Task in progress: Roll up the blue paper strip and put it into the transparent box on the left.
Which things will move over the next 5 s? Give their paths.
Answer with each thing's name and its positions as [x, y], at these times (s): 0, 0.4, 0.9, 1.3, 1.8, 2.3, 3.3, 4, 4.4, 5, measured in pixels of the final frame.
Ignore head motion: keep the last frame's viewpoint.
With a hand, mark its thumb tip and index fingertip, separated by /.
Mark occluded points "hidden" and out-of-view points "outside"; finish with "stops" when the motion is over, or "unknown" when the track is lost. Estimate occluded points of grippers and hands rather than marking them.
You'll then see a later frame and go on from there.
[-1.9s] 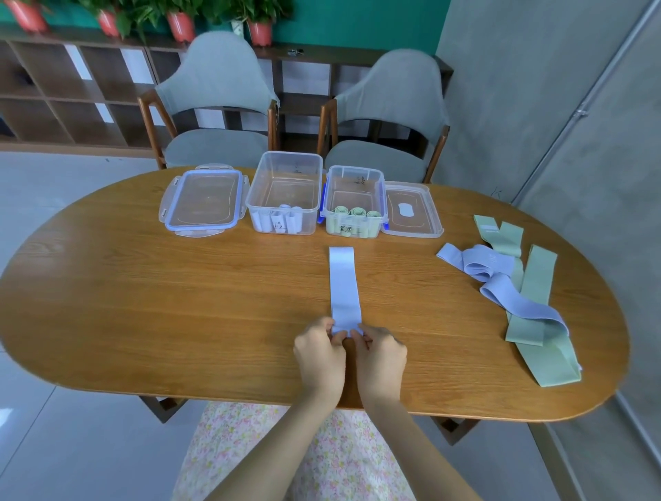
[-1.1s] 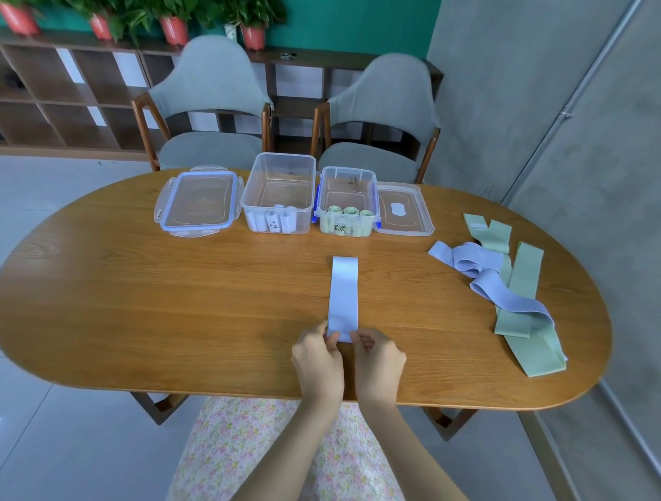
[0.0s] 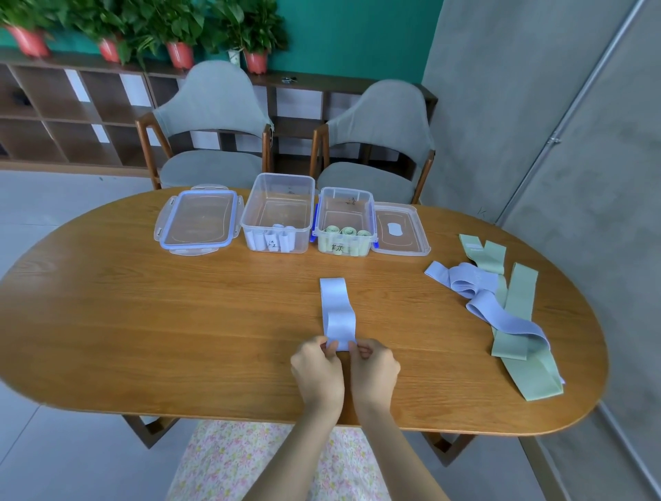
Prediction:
blue paper strip: [338, 314] [338, 322] [331, 320] [330, 323] [328, 319] [328, 314] [329, 306] [330, 299] [329, 293] [332, 289]
left hand: [330, 341]/[332, 340] [322, 349]/[325, 349] [322, 339]/[322, 354] [319, 343]/[323, 347] [318, 332]/[321, 346] [320, 328]/[320, 335] [319, 311]/[320, 318] [323, 295]/[322, 305] [325, 295]/[326, 289] [333, 285]/[329, 294]
right hand: [354, 342]/[351, 345] [351, 353]/[345, 363] [351, 348]/[352, 369] [347, 348]/[344, 364] [347, 340]/[345, 352] [342, 323]/[339, 329] [344, 313]/[340, 330] [344, 293]/[341, 295] [340, 284]/[336, 286] [342, 274]/[338, 291]

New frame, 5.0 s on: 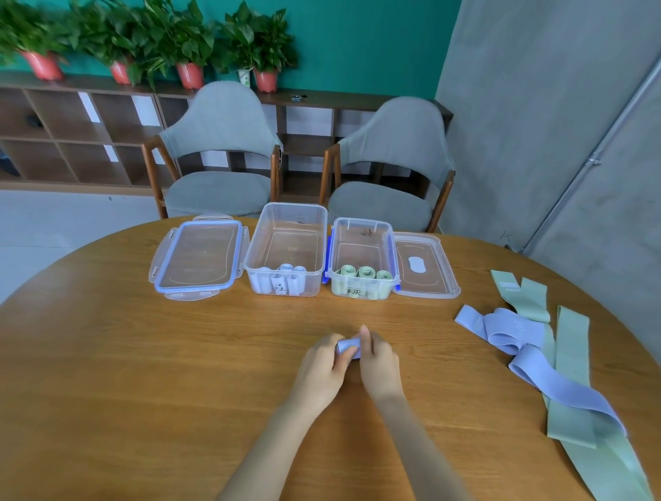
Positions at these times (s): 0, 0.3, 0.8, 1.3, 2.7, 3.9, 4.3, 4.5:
blue paper strip: [349, 347] [346, 352] [319, 342] [296, 296] [311, 279] stops
left hand: [351, 343]/[345, 353] [347, 337]/[345, 361] [322, 328]/[328, 346] [287, 290]/[302, 295] [282, 265]/[249, 237] [287, 268]/[252, 243] stops
right hand: [361, 328]/[356, 351] [355, 333]/[348, 353] [330, 329]/[319, 335] [312, 284]/[302, 295] [309, 274]/[307, 280] [318, 269]/[312, 268] [319, 267]/[320, 267] [318, 268]/[319, 269]

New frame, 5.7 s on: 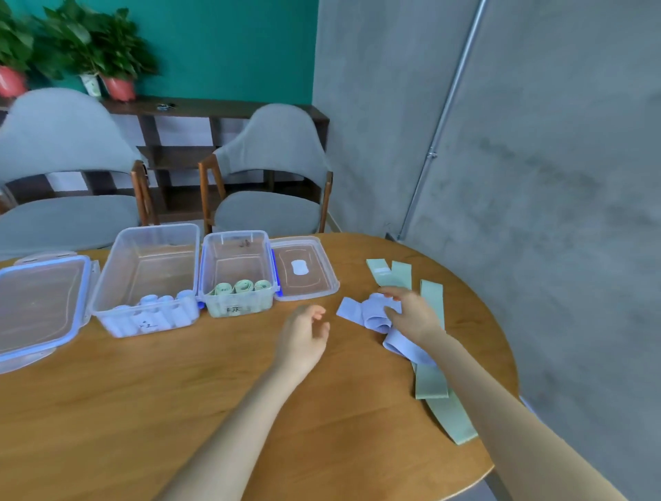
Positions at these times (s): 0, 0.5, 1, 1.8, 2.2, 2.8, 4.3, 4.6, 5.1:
blue paper strip marked 20: [372, 312] [381, 309] [372, 289] [127, 500] [199, 427] [217, 418] [214, 454] [214, 433] [214, 440]
left hand: [324, 321]/[324, 309] [371, 312]/[369, 297] [370, 273]/[365, 251] [128, 294]/[136, 318] [172, 345]/[155, 362] [176, 351]/[175, 339] [197, 340]/[206, 340] [196, 329]/[206, 326] [193, 344]/[193, 334]
right hand: [387, 307]/[372, 305] [400, 311]/[407, 302] [369, 255]/[366, 257] [173, 303]/[166, 322] [187, 361]/[194, 352] [225, 366]/[237, 340] outside outside outside

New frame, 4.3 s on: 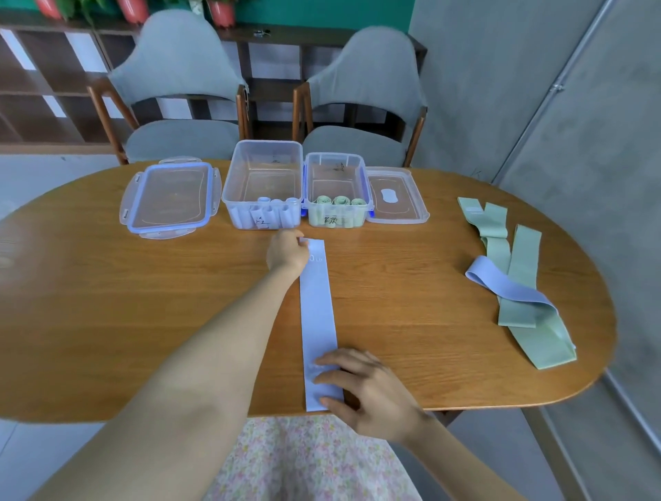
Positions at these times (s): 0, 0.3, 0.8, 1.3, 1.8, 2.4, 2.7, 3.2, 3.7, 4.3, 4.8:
blue paper strip marked 20: [318, 322] [318, 308] [319, 311] [319, 316] [318, 312] [318, 308] stops
left hand: [298, 241]/[306, 243] [299, 232]/[306, 231] [298, 242]/[297, 235] [324, 394]/[323, 387] [291, 408]/[319, 394] [307, 377]/[317, 383] [303, 422]/[320, 417] [303, 403]/[316, 414] [297, 418]/[322, 399] [300, 431]/[326, 406] [311, 415]/[327, 389]
right hand: [320, 395]/[316, 381] [321, 388]/[317, 377] [325, 387]/[326, 382] [334, 389]/[334, 390] [339, 387]/[336, 391] [341, 368]/[335, 368] [370, 411]/[351, 405] [358, 405]/[346, 401] [346, 392]/[340, 388] [340, 386]/[337, 390] [339, 367]/[335, 370]

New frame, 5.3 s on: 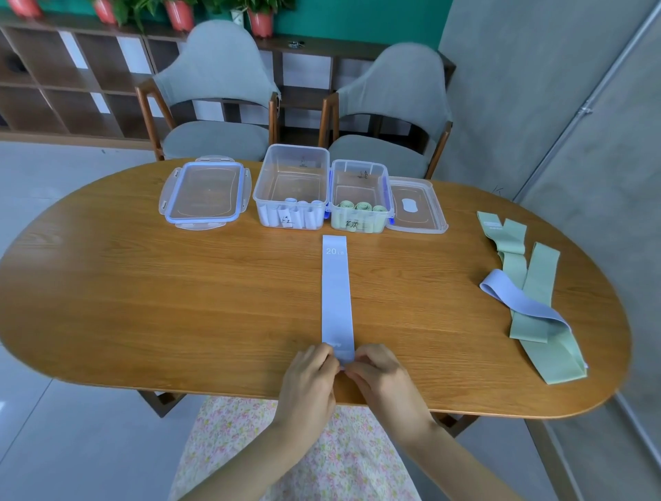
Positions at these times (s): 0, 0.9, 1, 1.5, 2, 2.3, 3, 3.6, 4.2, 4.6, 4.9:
blue paper strip marked 20: [337, 300] [336, 295] [336, 294] [335, 291] [336, 287] [336, 284] [335, 278] [336, 272] [326, 303] [325, 304] [325, 311]
left hand: [320, 384]/[334, 381] [328, 343]/[328, 348] [333, 345]/[330, 353] [324, 340]/[328, 345] [326, 331]/[329, 335] [327, 319]/[325, 328] [324, 308]/[325, 308] [324, 296]/[323, 301] [312, 334]/[317, 333] [313, 335]/[320, 348] [311, 343]/[316, 341]
right hand: [352, 376]/[349, 377] [350, 348]/[349, 352] [351, 348]/[351, 351] [349, 341]/[347, 343] [347, 334]/[344, 335] [349, 332]/[346, 329] [350, 307]/[351, 316] [350, 303]/[346, 312] [342, 337]/[336, 345] [341, 345]/[341, 358] [337, 346]/[337, 345]

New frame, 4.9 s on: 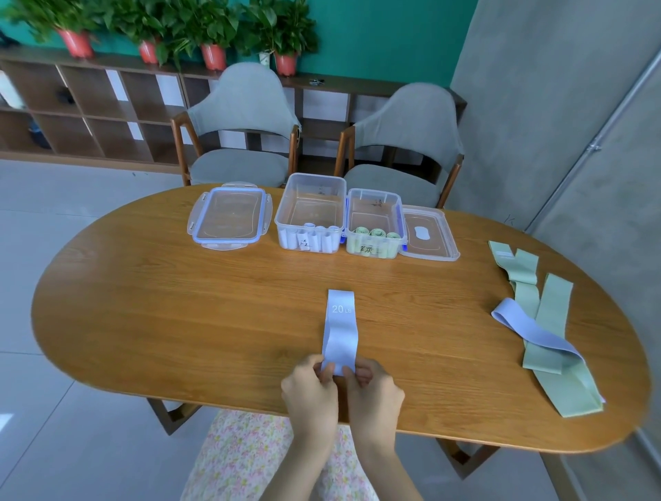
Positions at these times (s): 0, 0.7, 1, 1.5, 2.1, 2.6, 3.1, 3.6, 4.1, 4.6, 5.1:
blue paper strip marked 20: [340, 332] [337, 335] [338, 335] [339, 332] [338, 326] [334, 325] [339, 330] [340, 326] [333, 323] [337, 318] [336, 313]
left hand: [325, 362]/[330, 361] [326, 363]/[327, 365] [325, 365]/[328, 364] [326, 359]/[327, 360] [327, 346]/[329, 350] [326, 342]/[328, 349] [329, 338]/[327, 357] [328, 332]/[328, 337] [325, 329]/[325, 336] [326, 322]/[328, 322] [329, 302]/[320, 303]
right hand: [350, 366]/[350, 365] [349, 370]/[347, 385] [352, 370]/[349, 371] [353, 356]/[351, 362] [356, 355]/[355, 373] [356, 343]/[352, 361] [353, 348]/[347, 354] [351, 346]/[347, 343] [350, 326]/[353, 329] [348, 313]/[345, 319] [351, 309]/[350, 310]

